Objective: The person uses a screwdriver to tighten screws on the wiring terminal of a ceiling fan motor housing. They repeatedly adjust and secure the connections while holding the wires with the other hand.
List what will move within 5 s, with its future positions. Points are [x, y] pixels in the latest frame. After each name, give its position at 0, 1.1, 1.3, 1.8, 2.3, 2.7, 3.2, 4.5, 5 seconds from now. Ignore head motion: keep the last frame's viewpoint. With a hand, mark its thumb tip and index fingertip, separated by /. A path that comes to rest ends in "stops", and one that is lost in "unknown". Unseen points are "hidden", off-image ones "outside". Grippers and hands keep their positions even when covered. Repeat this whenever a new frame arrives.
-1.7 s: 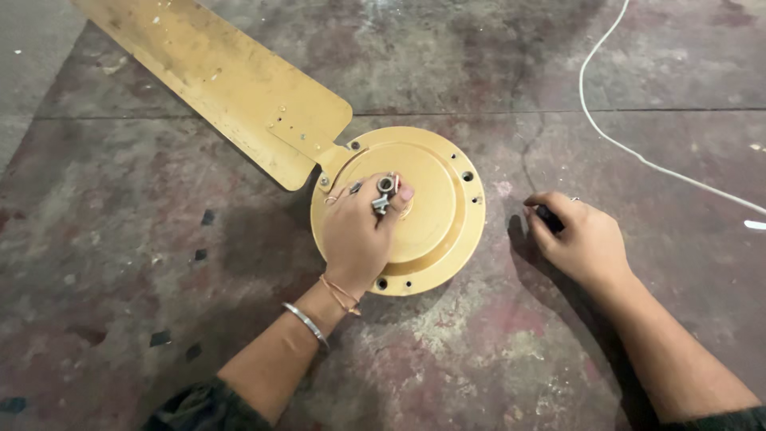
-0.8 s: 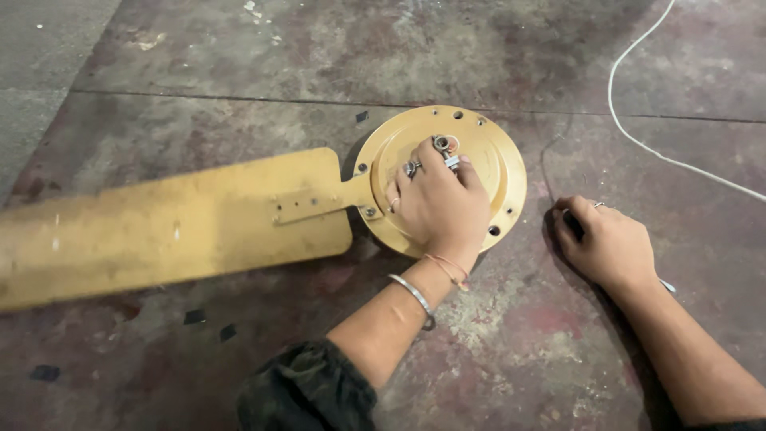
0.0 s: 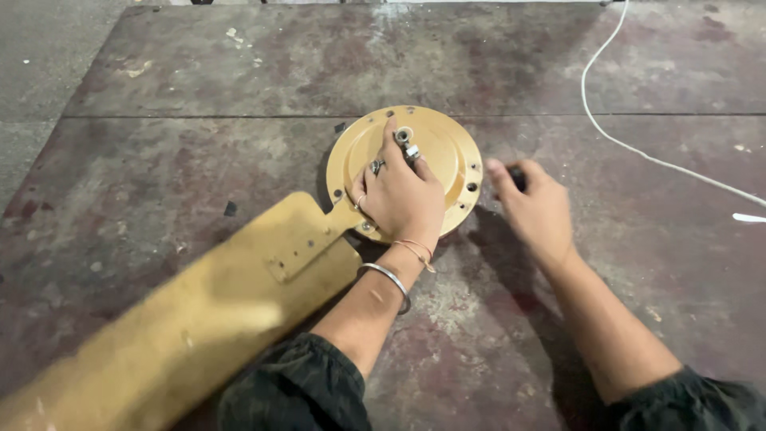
yellow ceiling fan with one blade: [405, 175] [432, 152] [432, 153] [444, 154] [444, 154] [444, 154] [438, 155] [448, 157] [442, 161]
black-handled screwdriver: [518, 181] [513, 193] [513, 198] [543, 198] [575, 185] [525, 155] [494, 135] [531, 147] [485, 153]
left hand: [423, 157]/[392, 116] [435, 141]/[414, 120] [439, 144]/[415, 120] [359, 155]/[313, 139] [266, 147]/[285, 106] [432, 143]/[427, 107] [426, 133]/[425, 121] [337, 135]/[312, 106] [443, 157]/[425, 107]
right hand: [495, 170]/[504, 180] [492, 152]/[486, 163] [489, 152]/[489, 169] [541, 146]/[525, 142] [599, 149]/[556, 103] [499, 138]/[499, 136] [460, 131]/[459, 124] [586, 75]/[537, 50] [450, 160]/[456, 127]

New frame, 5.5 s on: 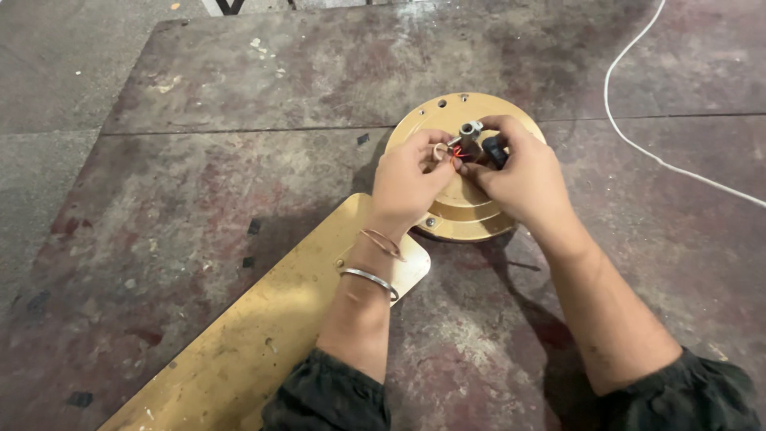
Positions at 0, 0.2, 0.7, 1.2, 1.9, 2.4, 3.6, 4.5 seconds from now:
yellow ceiling fan with one blade: [466, 165] [466, 165] [464, 165] [458, 166] [449, 141] [454, 140] stops
black-handled screwdriver: [497, 154] [495, 153] [497, 147] [500, 142] [498, 126] [511, 143] [505, 151] [528, 150]
bunch of red, orange and white fan wires: [452, 153] [454, 160] [463, 154] [462, 157] [463, 137] [464, 137] [460, 138] [468, 136]
left hand: [451, 163]/[452, 139] [447, 172]/[449, 149] [456, 155]/[454, 159] [450, 149]/[452, 154] [467, 156]/[447, 134] [472, 149]/[452, 135] [458, 134]/[444, 137] [462, 144]/[449, 138]
right hand: [466, 170]/[483, 129] [464, 164]/[478, 139] [465, 162]/[478, 140] [468, 161]/[474, 132] [471, 140]/[477, 126] [480, 141]/[479, 132] [476, 153]/[483, 148] [491, 137]/[491, 132]

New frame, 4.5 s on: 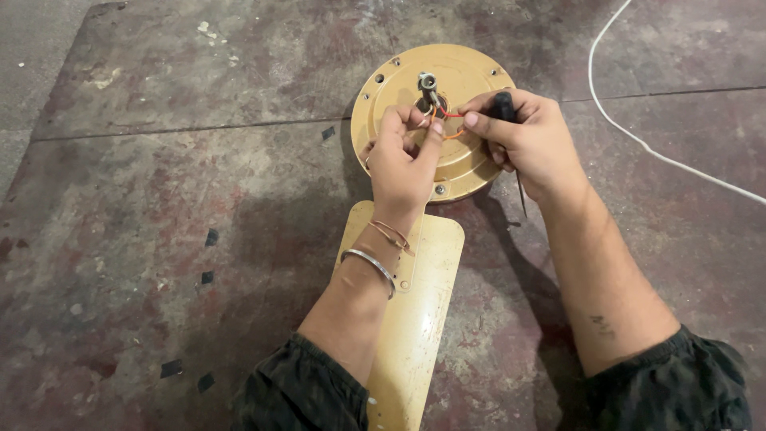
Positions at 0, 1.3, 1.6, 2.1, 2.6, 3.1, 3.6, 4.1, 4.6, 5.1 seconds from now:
black-handled screwdriver: [510, 132] [511, 135] [513, 135] [504, 120] [478, 132] [481, 124] [485, 116] [498, 137] [496, 115] [494, 119]
bunch of red, orange and white fan wires: [445, 119] [453, 119] [450, 120] [448, 121] [435, 115] [427, 112] [433, 114] [434, 118] [435, 118] [438, 123]
left hand: [439, 127]/[425, 122] [456, 137]/[448, 113] [452, 136]/[447, 118] [450, 136]/[447, 123] [440, 137]/[442, 131] [439, 137]/[439, 130] [446, 134]/[440, 128] stops
right hand: [470, 119]/[470, 114] [479, 109]/[471, 116] [468, 128]/[461, 119] [461, 129]/[462, 118] [450, 142]/[459, 121] [454, 127]/[464, 115] [455, 115]/[455, 121] [468, 117]/[465, 123] [465, 130]/[465, 103] [461, 133]/[465, 122]

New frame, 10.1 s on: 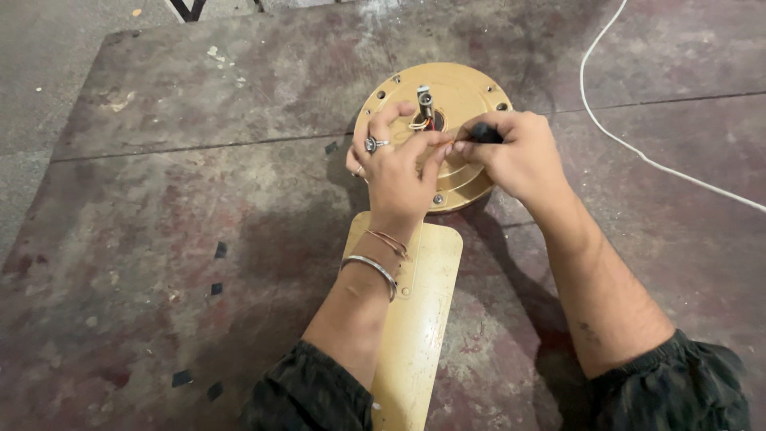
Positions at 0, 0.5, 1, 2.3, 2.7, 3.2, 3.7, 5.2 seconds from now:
black-handled screwdriver: [487, 135] [496, 127] [482, 148] [482, 135] [465, 148] [483, 129] [477, 134] [467, 141]
left hand: [445, 149]/[446, 142] [442, 142]/[439, 139] [444, 143]/[441, 137] [436, 137]/[433, 128] [432, 140]/[431, 130] [439, 143]/[442, 140] [437, 140]/[432, 134] [436, 143]/[433, 135]
right hand: [464, 149]/[462, 139] [468, 136]/[465, 139] [469, 144]/[457, 131] [456, 132]/[457, 122] [465, 144]/[448, 127] [458, 136]/[453, 140] [454, 139]/[454, 121] [460, 141]/[451, 129]

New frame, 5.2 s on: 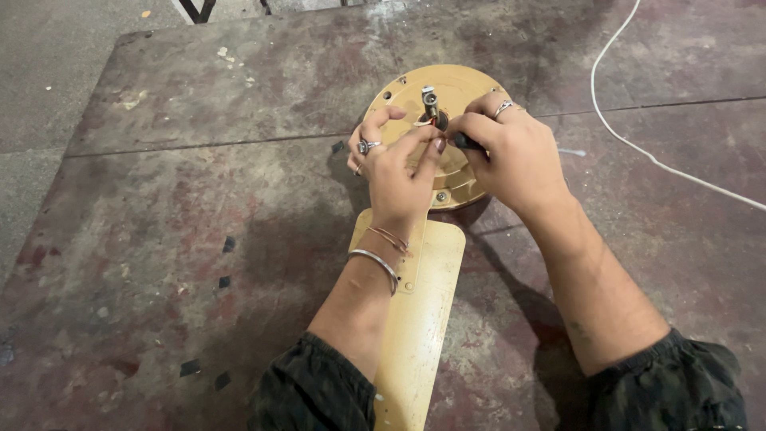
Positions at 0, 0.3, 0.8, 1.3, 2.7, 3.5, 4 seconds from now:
black-handled screwdriver: [470, 141] [476, 137] [499, 155] [514, 158] [468, 152] [474, 159] [483, 149]
right hand: [463, 142]/[454, 130] [461, 140]/[456, 128] [475, 120]/[469, 123] [487, 113]/[481, 98] [461, 149]/[448, 128] [465, 150]/[454, 134] [470, 143]/[463, 126]

